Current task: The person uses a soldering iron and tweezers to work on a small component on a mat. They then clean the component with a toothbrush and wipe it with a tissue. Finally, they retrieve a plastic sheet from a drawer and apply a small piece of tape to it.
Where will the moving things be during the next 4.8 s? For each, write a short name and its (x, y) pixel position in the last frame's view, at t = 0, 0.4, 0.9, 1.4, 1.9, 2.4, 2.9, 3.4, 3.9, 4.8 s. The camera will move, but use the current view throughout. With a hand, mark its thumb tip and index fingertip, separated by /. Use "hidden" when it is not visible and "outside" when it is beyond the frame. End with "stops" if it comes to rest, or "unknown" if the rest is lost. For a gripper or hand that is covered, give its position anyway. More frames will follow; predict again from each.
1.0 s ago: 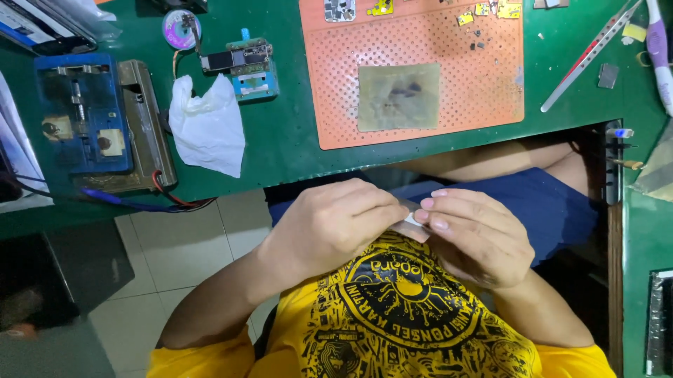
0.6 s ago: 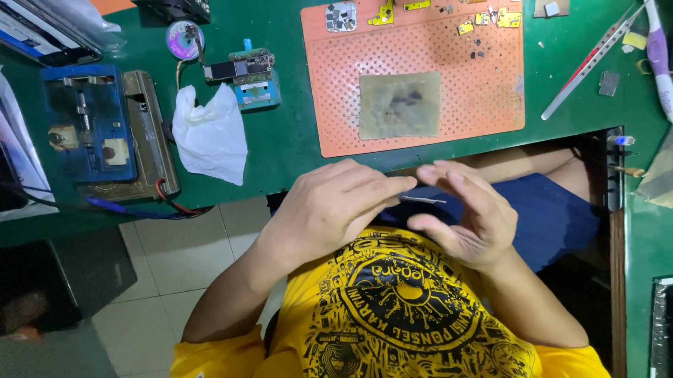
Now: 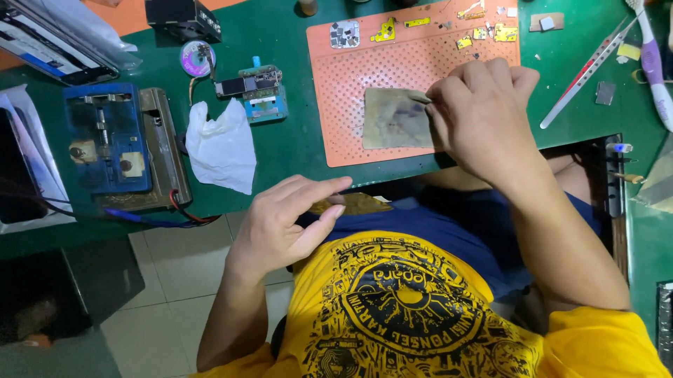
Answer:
metal reballing stencil: (355, 204) (354, 200) (374, 148) (372, 123) (372, 119) (372, 118) (377, 119) (384, 121) stops
stained olive cloth pad: (402, 118) (398, 119) (412, 122) (420, 99) (420, 98) (438, 103) stops
metal tweezers: (585, 72) (585, 72) (585, 72) (585, 72) (585, 72) (585, 72) (631, 52) (614, 107) (609, 109) (603, 150)
small solder paste jar: hidden hidden hidden hidden hidden outside outside outside outside (552, 131)
round jar lid with blue and yellow label: hidden hidden hidden hidden hidden hidden hidden outside outside (648, 128)
left hand: (341, 208)/(347, 182) (339, 205)/(345, 177) (359, 141)/(387, 112) (393, 151)/(398, 130) (399, 146)/(399, 121) (400, 150)/(404, 125) (404, 151)/(404, 135) (474, 128)/(472, 116) outside (608, 131)/(617, 106)
right hand: (431, 107)/(437, 93) (420, 105)/(423, 86) (429, 104)/(434, 70) (419, 142)/(419, 124) (418, 138)/(414, 124) (534, 102)/(530, 95) (607, 80)/(607, 50) (607, 98)/(614, 93) (627, 102)/(630, 66) (577, 147)/(596, 126)

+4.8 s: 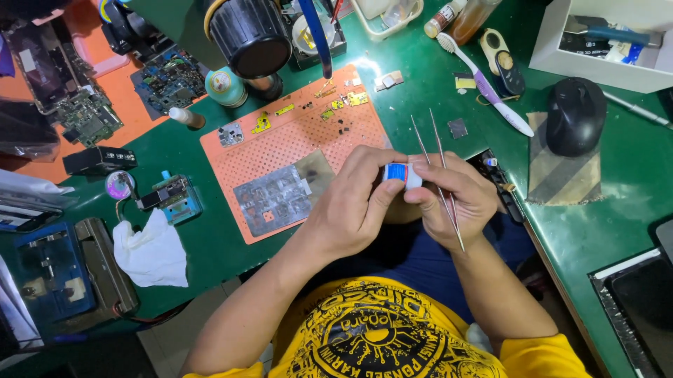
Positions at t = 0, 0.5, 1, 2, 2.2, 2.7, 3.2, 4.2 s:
metal tweezers: (442, 181) (420, 196) (438, 184) (458, 261) (441, 253) (454, 253) (452, 249) (449, 267)
small solder paste jar: (396, 174) (377, 179) (390, 169) (354, 195) (356, 195) (360, 191) (368, 189) (369, 191)
round jar lid with blue and yellow label: (414, 174) (387, 181) (402, 172) (415, 127) stops
left hand: (399, 179)/(406, 155) (376, 143)/(369, 199) (381, 153)/(384, 161) (336, 172)/(363, 183) (338, 173)/(363, 182) (342, 172)/(364, 175) (352, 175)/(373, 173) (356, 178)/(375, 176)
right hand: (401, 190)/(414, 168) (388, 200)/(387, 201) (397, 184)/(408, 178) (417, 247)/(415, 231) (401, 234)/(398, 224) (418, 233)/(411, 222) (417, 228)/(417, 218) (421, 239)/(413, 233)

